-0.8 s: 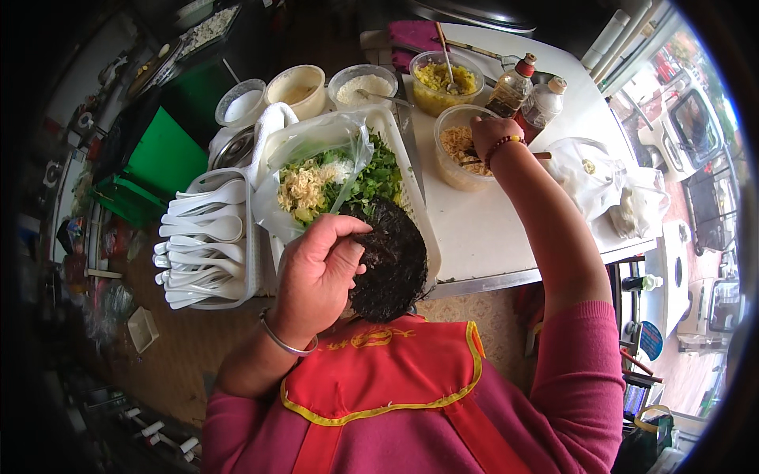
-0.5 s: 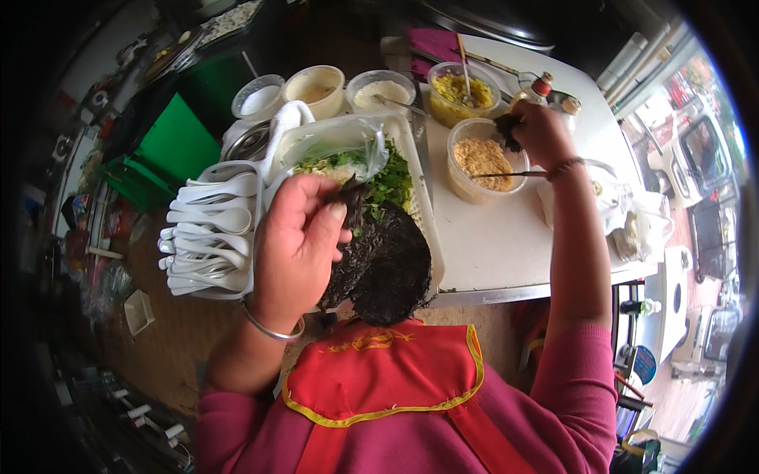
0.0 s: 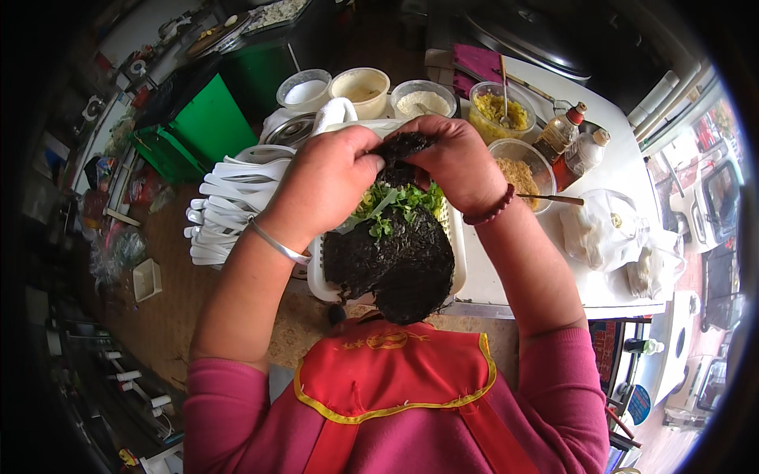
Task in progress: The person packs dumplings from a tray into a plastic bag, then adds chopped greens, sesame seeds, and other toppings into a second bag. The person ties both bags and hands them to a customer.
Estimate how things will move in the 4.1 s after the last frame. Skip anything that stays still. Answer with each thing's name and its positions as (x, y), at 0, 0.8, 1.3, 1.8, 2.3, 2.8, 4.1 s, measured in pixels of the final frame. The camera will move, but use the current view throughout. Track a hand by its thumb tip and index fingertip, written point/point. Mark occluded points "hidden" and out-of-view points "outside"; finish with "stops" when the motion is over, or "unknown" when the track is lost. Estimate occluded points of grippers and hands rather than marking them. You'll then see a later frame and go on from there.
clear plastic bag of greens and toppings: (362, 204) (362, 204) (358, 182) (402, 230) (481, 266) (549, 283) (636, 308)
small dark seaweed piece: (401, 154) (381, 166) hidden hidden hidden hidden hidden
left hand: (375, 161)/(379, 155) (299, 204)/(300, 192) (346, 135)/(359, 113) (423, 162)/(422, 185) (497, 212)/(530, 207) (572, 233)/(559, 257) (629, 260)/(622, 237)
right hand: (400, 153)/(388, 142) (425, 134)/(429, 128) (363, 110)/(350, 97) (436, 221)/(447, 215) (518, 231)/(495, 220) (587, 250)/(599, 242) (666, 305)/(664, 306)

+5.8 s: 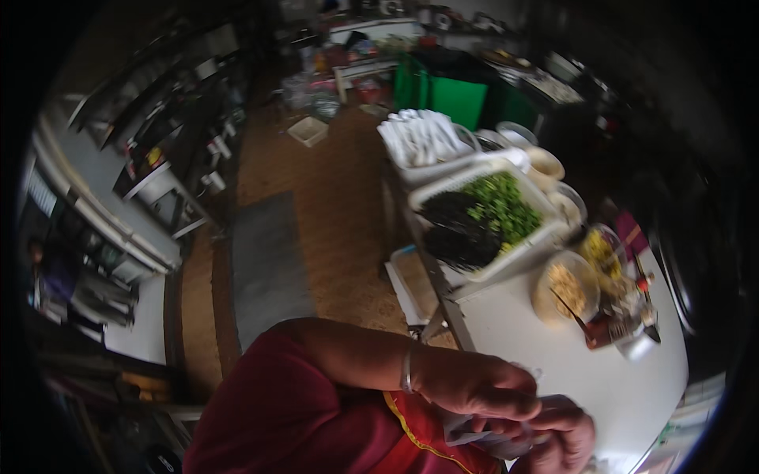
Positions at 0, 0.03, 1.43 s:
white plastic bag of dumplings: (492, 431) (473, 427) (150, 292)
left hand: (538, 402)/(519, 419) (516, 394)/(493, 414) (123, 307)/(127, 308)
right hand: (540, 432)/(544, 416) (507, 425)/(504, 413) (127, 292)/(129, 293)

